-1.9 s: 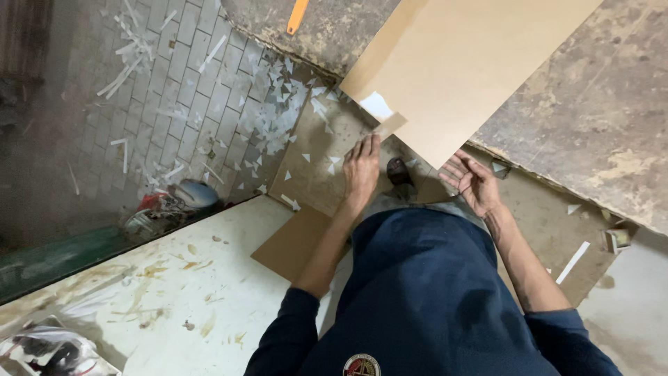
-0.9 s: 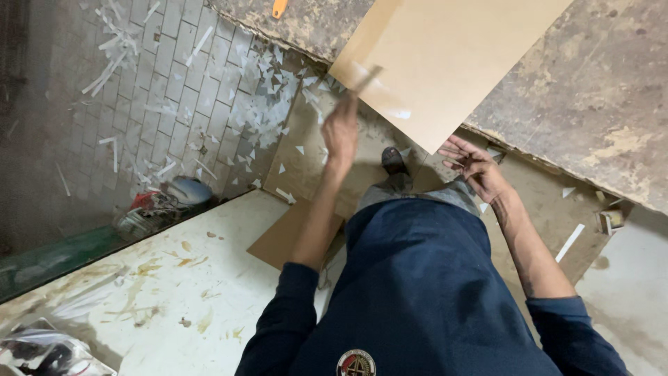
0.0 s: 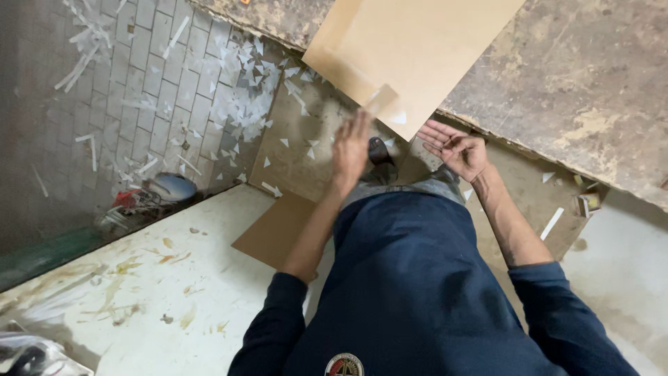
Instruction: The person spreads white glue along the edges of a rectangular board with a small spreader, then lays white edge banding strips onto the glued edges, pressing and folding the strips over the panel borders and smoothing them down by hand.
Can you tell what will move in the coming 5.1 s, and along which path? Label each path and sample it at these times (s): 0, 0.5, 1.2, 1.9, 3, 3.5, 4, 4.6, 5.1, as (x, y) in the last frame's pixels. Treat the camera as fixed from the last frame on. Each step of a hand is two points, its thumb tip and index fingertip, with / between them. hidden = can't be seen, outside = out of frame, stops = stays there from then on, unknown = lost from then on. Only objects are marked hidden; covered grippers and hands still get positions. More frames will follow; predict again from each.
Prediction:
rectangular tan board: (412, 44) (405, 52) outside (461, 49) (456, 58) (457, 60) (459, 60) stops
small tan glue spreader: (380, 101) (409, 131) (278, 103) (278, 102) (318, 59) (335, 60) (292, 43) (381, 101) (428, 115)
left hand: (359, 137)/(368, 116) (379, 150)/(386, 134) (282, 122)/(279, 114) (281, 106)/(279, 102) (300, 75)/(299, 59) (321, 83)/(322, 62) (285, 74)/(280, 49) (354, 122)/(355, 99) (396, 132)/(399, 111)
right hand: (456, 147)/(425, 122) (459, 134)/(421, 118) (443, 11)/outside (351, 69)/(338, 71) (551, 162)/(550, 154) (545, 161)/(545, 152) (544, 159)/(542, 153) (540, 161)/(540, 152) (545, 167)/(541, 154)

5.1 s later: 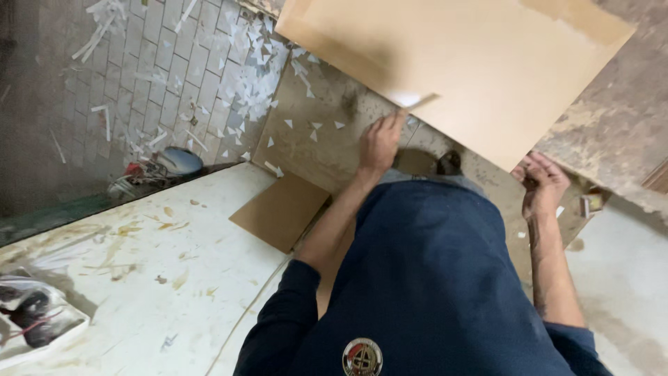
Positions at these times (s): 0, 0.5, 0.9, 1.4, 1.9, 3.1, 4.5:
rectangular tan board: (459, 54) (465, 63) (463, 67) (476, 75) (471, 84) (472, 91) outside
small tan glue spreader: (420, 103) (344, 65) (430, 114) (370, 81) (432, 115) (481, 154) (273, 110)
left hand: (387, 118)/(391, 98) (336, 96)/(334, 76) (413, 127)/(416, 115) (373, 109)/(368, 93) (423, 149)/(430, 126) (449, 174)/(462, 153) (280, 118)/(275, 110)
right hand: (533, 163)/(531, 151) (525, 165)/(518, 149) (525, 171)/(514, 148) (535, 177)/(513, 147) (540, 175)/(509, 146) (552, 166)/(501, 141) (338, 68)/(320, 74)

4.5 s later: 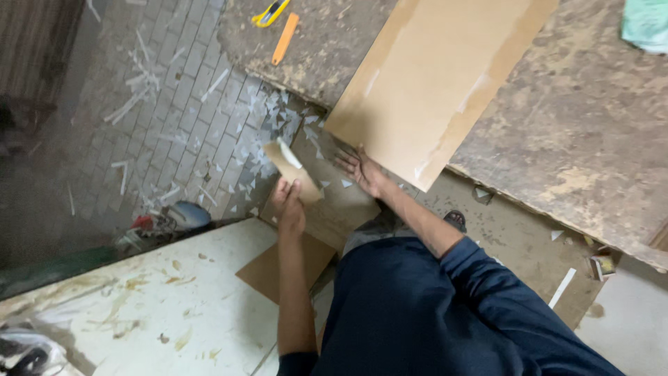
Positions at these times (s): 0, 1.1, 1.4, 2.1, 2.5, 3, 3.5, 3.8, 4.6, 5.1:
rectangular tan board: (438, 68) (432, 95) (432, 97) (425, 105) (422, 115) (418, 118) (413, 120) (412, 128) (415, 128) (436, 72)
small tan glue spreader: (292, 170) (368, 151) (343, 129) (333, 122) (375, 139) (367, 141) (421, 179) (403, 159) (403, 187) (308, 191)
left hand: (298, 178)/(294, 171) (345, 167)/(344, 151) (336, 154)/(336, 137) (328, 148)/(326, 128) (362, 169)/(362, 148) (358, 170)/(357, 147) (394, 191)/(395, 175) (381, 191)/(385, 171) (379, 204)/(384, 192) (312, 199)/(310, 187)
right hand: (353, 136)/(336, 141) (450, 204)/(438, 177) (455, 205)/(438, 177) (461, 206)/(439, 178) (463, 205)/(439, 180) (467, 200)/(436, 178) (466, 194)/(431, 175) (465, 193)/(428, 175) (455, 179)/(425, 167) (443, 148)/(436, 128)

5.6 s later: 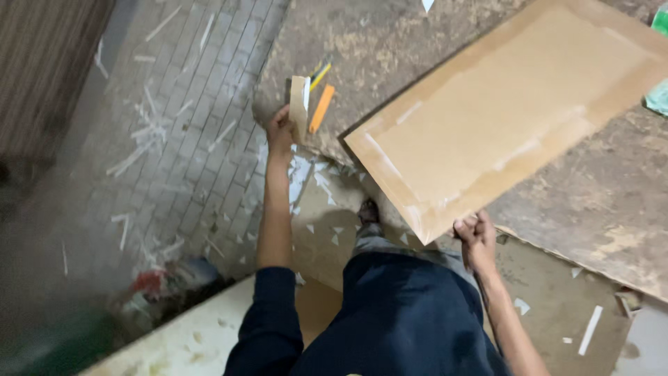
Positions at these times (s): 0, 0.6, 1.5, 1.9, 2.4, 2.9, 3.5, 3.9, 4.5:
rectangular tan board: (506, 115) (534, 159) (500, 128) (498, 128) (493, 135) (490, 144) (492, 133) stops
small tan glue spreader: (300, 107) (293, 55) stops
left hand: (297, 111)/(296, 90) (353, 89)/(351, 86) (370, 89)/(377, 97) (373, 92)/(377, 100) (379, 108)/(370, 106) (373, 122)/(369, 111) (344, 134)/(341, 121) (327, 192)/(320, 179) (328, 193)/(320, 178)
right hand: (457, 221)/(462, 204) (410, 199)/(426, 194) (473, 190)/(464, 184) (575, 226)/(622, 221) (563, 245)/(586, 243) (571, 269)/(582, 257) (622, 47)/(651, 22) unknown

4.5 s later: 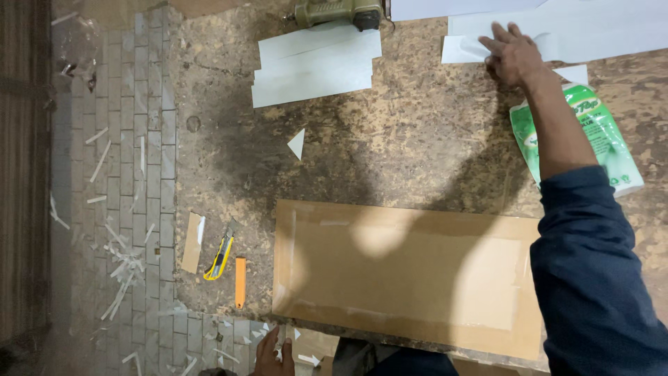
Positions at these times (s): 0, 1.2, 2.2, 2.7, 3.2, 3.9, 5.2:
long white edge banding strip: (569, 44) (519, 91) (394, 322) (411, 302) (411, 295) (411, 295) (419, 300)
left hand: (289, 339)/(276, 323) (323, 301)/(297, 278) (251, 292)/(253, 285) (277, 283)/(277, 279) (279, 278)/(278, 277) (278, 277)/(276, 276) (286, 281)/(280, 275)
right hand: (478, 54)/(465, 25) (428, 167)/(424, 165) outside (562, 348)/(564, 344) (550, 329)/(561, 324) stops

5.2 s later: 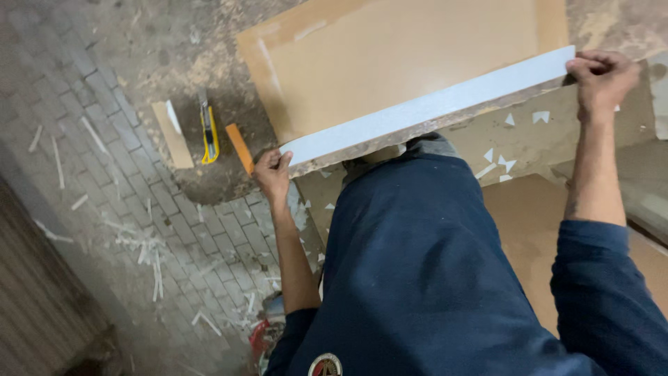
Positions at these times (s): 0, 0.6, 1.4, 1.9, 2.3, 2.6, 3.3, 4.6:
long white edge banding strip: (428, 108) (438, 104) (437, 104) (428, 107) (433, 103) (432, 102) (419, 108) (415, 129)
left hand: (289, 151)/(280, 148) (294, 151)/(285, 149) (294, 153)/(278, 145) (318, 150)/(310, 132) (392, 156)/(391, 122) (325, 172)/(301, 147) (311, 172)/(288, 151) (326, 212)/(301, 212)
right hand: (568, 57)/(581, 43) (566, 54)/(560, 49) (565, 59)/(563, 50) (490, 92)/(495, 67) (405, 144)/(401, 116) (398, 147)/(398, 114) (507, 96)/(535, 56) outside

